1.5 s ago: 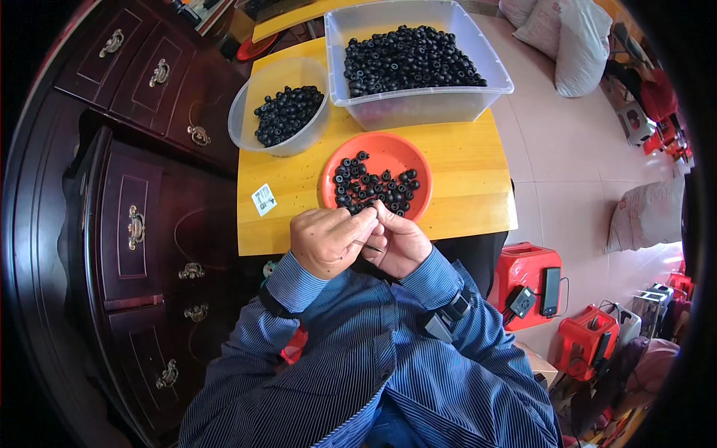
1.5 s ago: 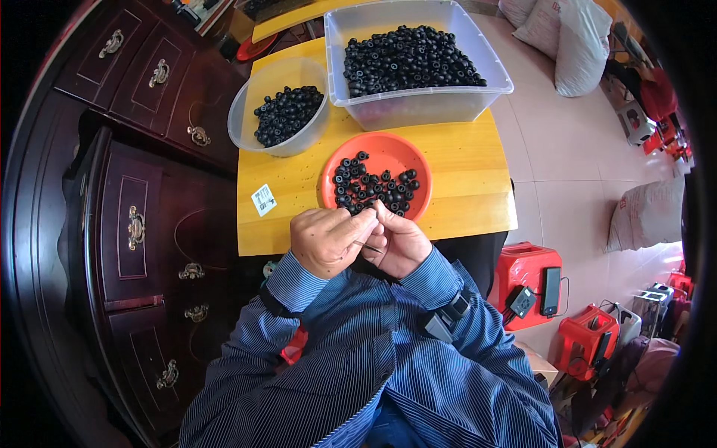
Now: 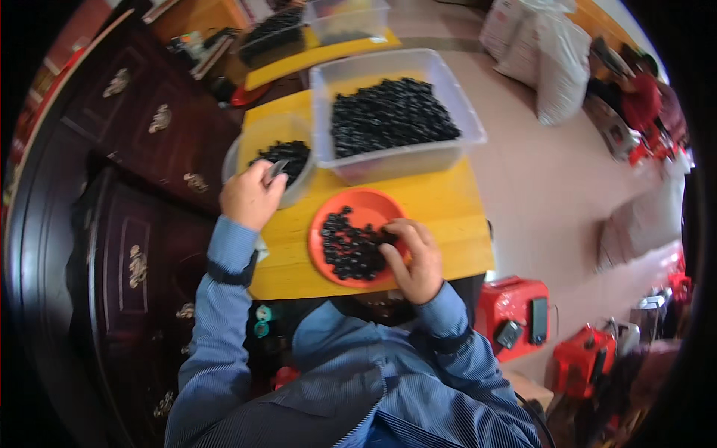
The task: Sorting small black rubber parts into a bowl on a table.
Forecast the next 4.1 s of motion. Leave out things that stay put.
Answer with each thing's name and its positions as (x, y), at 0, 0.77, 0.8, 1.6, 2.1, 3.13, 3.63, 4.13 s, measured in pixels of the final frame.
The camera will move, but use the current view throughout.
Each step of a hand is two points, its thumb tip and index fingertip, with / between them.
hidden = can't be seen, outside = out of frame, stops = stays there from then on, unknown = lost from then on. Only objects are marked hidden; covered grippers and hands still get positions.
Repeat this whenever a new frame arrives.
small metal trimming blade: (277, 169) (318, 259) stops
left hand: (279, 175)/(268, 168) (327, 268)/(310, 277) stops
right hand: (387, 248)/(391, 229) (349, 261)/(364, 220) (348, 260)/(364, 219) (347, 244)/(356, 223) (347, 238)/(361, 226) (348, 226)/(364, 221) (350, 218)/(362, 214) (356, 212)/(364, 211)

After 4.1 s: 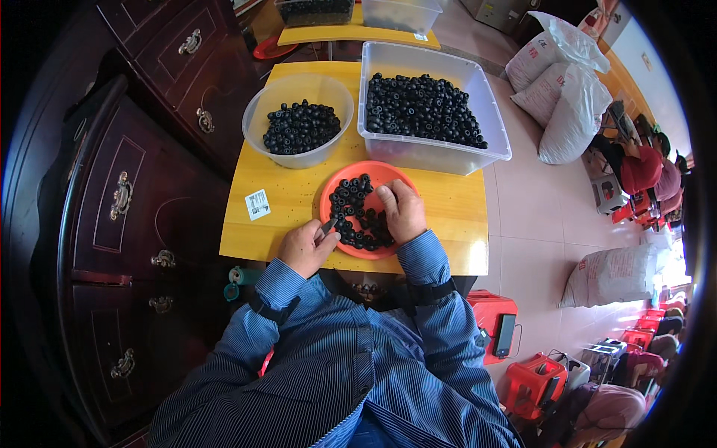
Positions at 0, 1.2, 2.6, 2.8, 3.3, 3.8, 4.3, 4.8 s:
small metal trimming blade: (328, 226) (364, 233) (330, 261) (356, 245) (363, 259) (364, 258) (364, 255) (359, 249)
small black rubber part: hidden hidden (366, 244) (369, 252) (365, 264) (365, 264) (365, 260) (365, 256)
left hand: (336, 237)/(317, 242) (359, 242)/(365, 213) (363, 252)/(355, 239) (364, 262)/(345, 248) (370, 275)/(348, 258) (373, 275)/(347, 257) (375, 271)/(347, 256) (371, 266)/(343, 253)
right hand: (378, 190)/(383, 191) (387, 210)/(357, 202) (379, 236)/(365, 239) (383, 243)/(366, 247) (376, 255)/(363, 258) (376, 253)/(366, 261) (377, 250)/(366, 258) (374, 246)/(367, 254)

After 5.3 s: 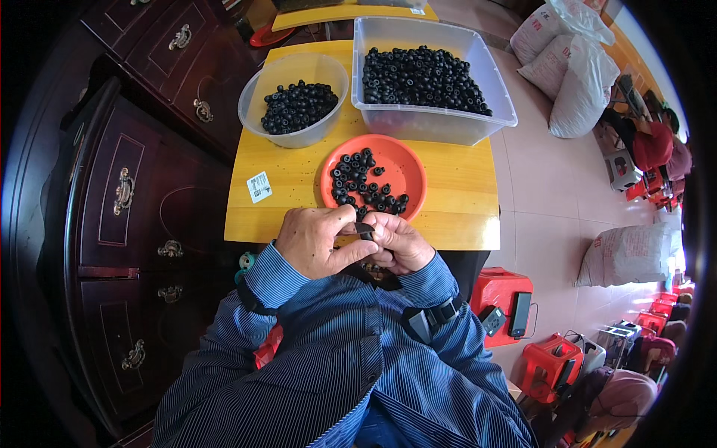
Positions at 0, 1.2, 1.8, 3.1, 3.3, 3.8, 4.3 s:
small metal trimming blade: (362, 227) hidden hidden hidden hidden hidden (366, 213)
small black rubber part: (366, 235) (373, 228) (347, 194) hidden hidden hidden hidden
left hand: (376, 247)/(343, 231) (372, 235)/(377, 216) (353, 206)/(349, 192) (370, 212)/(370, 198) (373, 215)/(372, 197) (367, 216)/(368, 202) (370, 221)/(357, 215)
right hand: (376, 224)/(370, 231) (384, 217)/(363, 222) (374, 209)/(352, 216) (383, 206)/(364, 204) (384, 204)/(368, 203) (378, 200)/(373, 207) (378, 206)/(372, 209)

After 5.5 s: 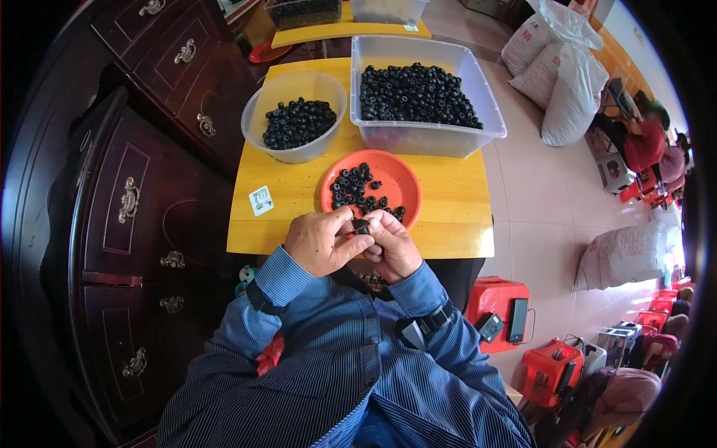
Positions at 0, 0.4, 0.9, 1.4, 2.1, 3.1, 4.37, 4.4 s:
small black rubber part: (363, 230) (363, 229) (366, 224) (367, 217) (368, 209) hidden hidden hidden
left hand: (371, 239)/(346, 230) (371, 236)/(345, 231) (368, 232)/(348, 228) (365, 227)/(370, 216) (366, 221)/(367, 199) (361, 239)/(362, 223) (368, 243)/(341, 232) (368, 244)/(341, 233)
right hand: (373, 218)/(368, 222) (374, 218)/(369, 222) (377, 213)/(371, 219) (381, 210)/(370, 210) (377, 203)/(369, 207) (378, 201)/(356, 195) (370, 220)/(362, 220) (370, 221)/(362, 221)

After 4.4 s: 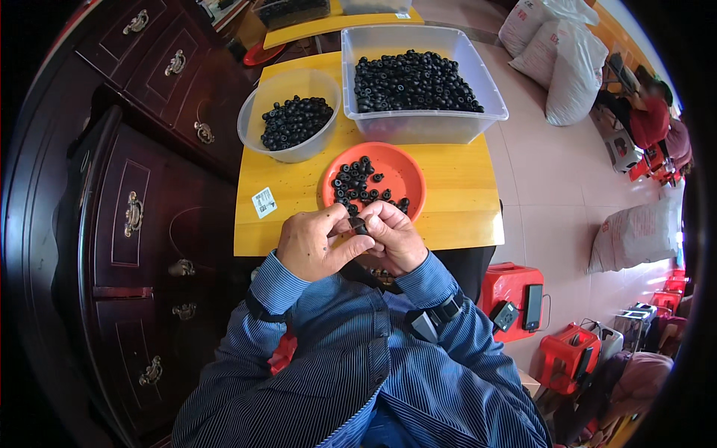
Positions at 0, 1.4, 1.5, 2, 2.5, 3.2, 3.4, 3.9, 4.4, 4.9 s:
small metal trimming blade: (355, 222) (355, 227) hidden hidden hidden (371, 230) (362, 220) (358, 220) (355, 221) (358, 226)
small black rubber part: (362, 230) (360, 233) (360, 231) (359, 227) (322, 189) hidden hidden hidden hidden hidden
small black rubber part: hidden hidden hidden hidden hidden hidden hidden (361, 217) (363, 227) (362, 232)
left hand: (371, 240)/(343, 229) (372, 244)/(344, 233) (370, 244)/(344, 237) (365, 234)/(350, 219) (330, 201)/(322, 190) (368, 238)/(369, 221) (359, 229)/(357, 213) (364, 225)/(364, 204) (368, 234)/(343, 221) (371, 244)/(346, 229)
right hand: (371, 215)/(364, 216) (370, 221)/(364, 223) (369, 220)/(363, 222) (368, 217)/(362, 218) (381, 202)/(363, 209) (387, 196)/(350, 199) (378, 203)/(361, 204) (373, 208)/(365, 212) (375, 215)/(366, 215) (372, 222)/(363, 220)

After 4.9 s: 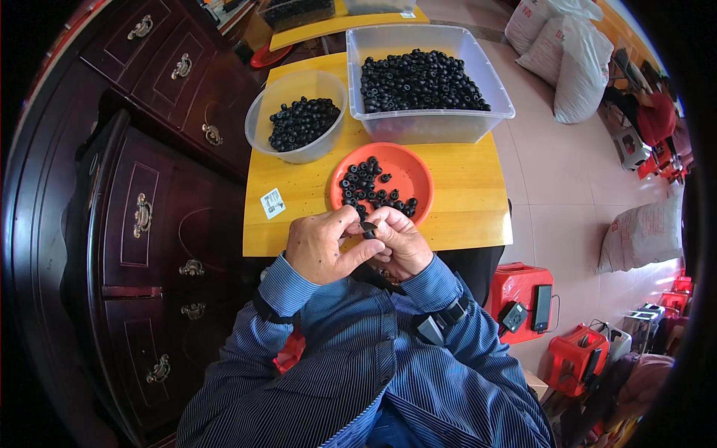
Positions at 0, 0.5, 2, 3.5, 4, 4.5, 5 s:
small metal trimming blade: (366, 226) (367, 225) (383, 229) (366, 216) stops
small black rubber part: hidden hidden (388, 231) (374, 223) stops
left hand: (379, 244)/(354, 229) (382, 242)/(354, 229) (380, 237)/(383, 217) (377, 231)/(354, 225) (383, 235)/(357, 227) (385, 236)/(360, 232) (387, 233)/(359, 224)
right hand: (380, 223)/(371, 221) (380, 222)/(373, 221) (405, 192)/(371, 193) (385, 211)/(376, 212) stops

